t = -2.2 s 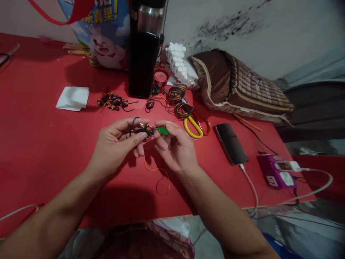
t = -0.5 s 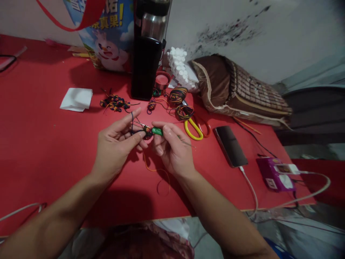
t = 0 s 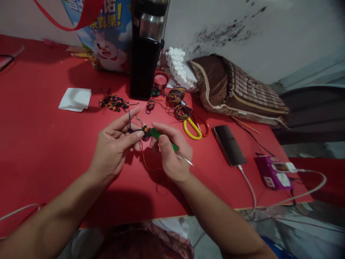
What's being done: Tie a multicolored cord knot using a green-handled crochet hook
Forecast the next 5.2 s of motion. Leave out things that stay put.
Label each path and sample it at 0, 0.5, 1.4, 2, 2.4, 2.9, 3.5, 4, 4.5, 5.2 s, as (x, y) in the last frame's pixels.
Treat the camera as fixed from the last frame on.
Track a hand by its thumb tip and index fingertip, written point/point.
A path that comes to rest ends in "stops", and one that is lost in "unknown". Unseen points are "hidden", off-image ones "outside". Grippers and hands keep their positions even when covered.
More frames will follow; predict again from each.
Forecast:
green-handled crochet hook: (163, 140) (168, 139) (171, 139) (176, 140) (179, 139) (167, 133) (164, 135) (166, 137) (177, 142) (179, 138)
multicolored cord knot with long tail: (145, 132) (143, 131) (139, 130) (138, 134) (139, 139) (148, 132) (145, 133) (148, 135) (157, 157) (155, 152)
left hand: (147, 133)/(142, 108) (143, 129)/(138, 103) (141, 127)/(132, 97) (140, 132)/(137, 101) (142, 138)/(144, 109) (148, 134)/(140, 104) (150, 132)/(142, 102) (151, 136)/(145, 112) (158, 158)/(162, 129) (155, 154)/(158, 125)
right hand: (160, 135)/(152, 125) (165, 132)/(155, 127) (164, 135)/(157, 128) (167, 139)/(159, 130) (173, 137)/(163, 134) (169, 125)/(157, 121) (164, 126)/(151, 123) (166, 131)/(151, 123) (186, 115)/(165, 144) (186, 113)/(167, 139)

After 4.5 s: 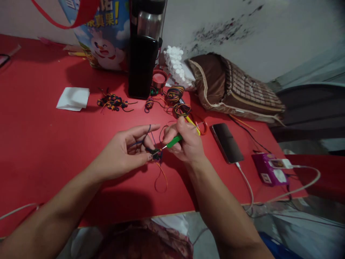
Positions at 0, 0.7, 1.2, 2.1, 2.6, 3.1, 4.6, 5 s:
green-handled crochet hook: (176, 140) (177, 136) (177, 136) (171, 143) (163, 152) (168, 155) (161, 131) (161, 130)
multicolored cord knot with long tail: (156, 155) (154, 150) (153, 148) (144, 136) (143, 134) (143, 133) (143, 133) (142, 129)
left hand: (156, 156)/(160, 127) (154, 152)/(157, 123) (154, 148)/(154, 120) (147, 137)/(139, 113) (147, 134)/(142, 115) (144, 131)/(145, 108) (145, 132)/(140, 111) (143, 129)/(137, 105)
right hand: (184, 113)/(163, 142) (184, 111)/(166, 138) (184, 110)/(166, 135) (168, 133)/(150, 138) (146, 160)/(139, 136) (156, 150)/(143, 139) (161, 125)/(149, 123) (162, 126)/(149, 120)

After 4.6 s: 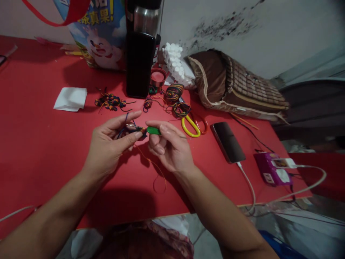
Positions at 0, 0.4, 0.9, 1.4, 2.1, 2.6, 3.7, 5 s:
green-handled crochet hook: (158, 132) (159, 131) (158, 135) (159, 140) (165, 139) (168, 139) (160, 135) (165, 138)
multicolored cord knot with long tail: (141, 133) (139, 130) (140, 132) (139, 132) (133, 129) (131, 130) (136, 133) (142, 136)
left hand: (143, 132)/(138, 111) (140, 130)/(134, 105) (143, 132)/(137, 105) (140, 132)/(134, 104) (134, 124)/(127, 99) (135, 125)/(127, 99) (136, 123)/(137, 117) (139, 124)/(144, 119)
right hand: (158, 125)/(147, 123) (159, 126)/(146, 120) (154, 130)/(143, 122) (153, 139)/(142, 123) (161, 136)/(150, 124) (163, 137)/(151, 127) (157, 131)/(145, 121) (151, 130)/(147, 129)

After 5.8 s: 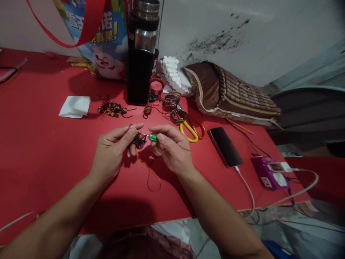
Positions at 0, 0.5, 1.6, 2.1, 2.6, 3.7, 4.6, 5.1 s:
green-handled crochet hook: (161, 140) (162, 135) (158, 141) (156, 145) (154, 147) (157, 144) (157, 146) (154, 150)
multicolored cord knot with long tail: (140, 140) (141, 133) (139, 137) (139, 138) (139, 139) (133, 134) (139, 140) (134, 138)
left hand: (138, 128)/(143, 124) (146, 138)/(138, 117) (143, 134)/(137, 117) (144, 136)/(138, 115) (144, 136)/(138, 115) (135, 134)/(129, 109) (144, 136)/(138, 110) (137, 135)/(130, 109)
right hand: (157, 133)/(150, 129) (160, 129)/(155, 127) (153, 132)/(147, 132) (152, 139)/(142, 136) (149, 147)/(139, 136) (157, 138)/(144, 133) (153, 143)/(141, 136) (150, 155)/(138, 136)

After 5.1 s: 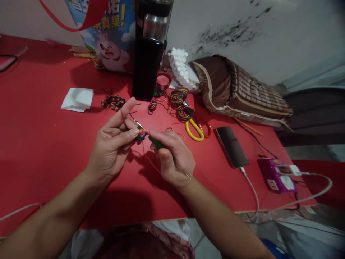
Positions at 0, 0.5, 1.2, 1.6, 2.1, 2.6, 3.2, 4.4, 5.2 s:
green-handled crochet hook: (162, 147) (165, 147) (165, 148) (166, 147) (160, 146) (163, 141) (165, 142) (166, 148) (170, 152)
multicolored cord knot with long tail: (140, 135) (139, 134) (138, 132) (142, 133) (145, 137) (140, 133) (137, 131) (134, 131) (130, 130)
left hand: (144, 131)/(137, 102) (141, 128)/(135, 100) (141, 128)/(133, 98) (145, 130)/(139, 100) (149, 134)/(146, 111) (142, 131)/(139, 106) (139, 127)/(134, 101) (137, 126)/(133, 101) (136, 125)/(135, 101)
right hand: (158, 153)/(146, 133) (163, 149)/(149, 134) (159, 149)/(149, 132) (164, 146)/(151, 133) (152, 142)/(145, 132) (156, 141)/(149, 130) (157, 142)/(152, 129) (153, 145)/(145, 134) (154, 149)/(145, 138)

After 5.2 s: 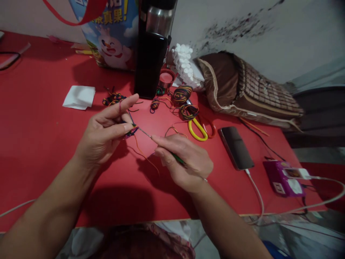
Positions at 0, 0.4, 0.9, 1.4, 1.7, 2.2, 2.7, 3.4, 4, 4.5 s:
green-handled crochet hook: (172, 153) (175, 151) (176, 151) (177, 151) (176, 153) (178, 153) (176, 153) (179, 140) (173, 133) (168, 139)
multicolored cord knot with long tail: (132, 129) (136, 130) (134, 130) (135, 133) (132, 132) (129, 130) (126, 131) (133, 131) (142, 132) (139, 133)
left hand: (137, 124)/(137, 99) (143, 126)/(138, 98) (138, 123)/(137, 102) (142, 129)/(138, 101) (140, 131)/(141, 105) (142, 131)/(140, 111) (136, 136)/(140, 119) (145, 138)/(147, 122) (151, 134)/(149, 111) (149, 132)/(142, 100)
right hand: (156, 149)/(147, 138) (159, 147)/(152, 136) (159, 146)/(151, 136) (159, 145)/(150, 138) (158, 147)/(149, 139) (159, 146)/(150, 142) (158, 148)/(148, 146) (169, 137)/(164, 135) (170, 127)/(161, 125) (162, 130)/(155, 128)

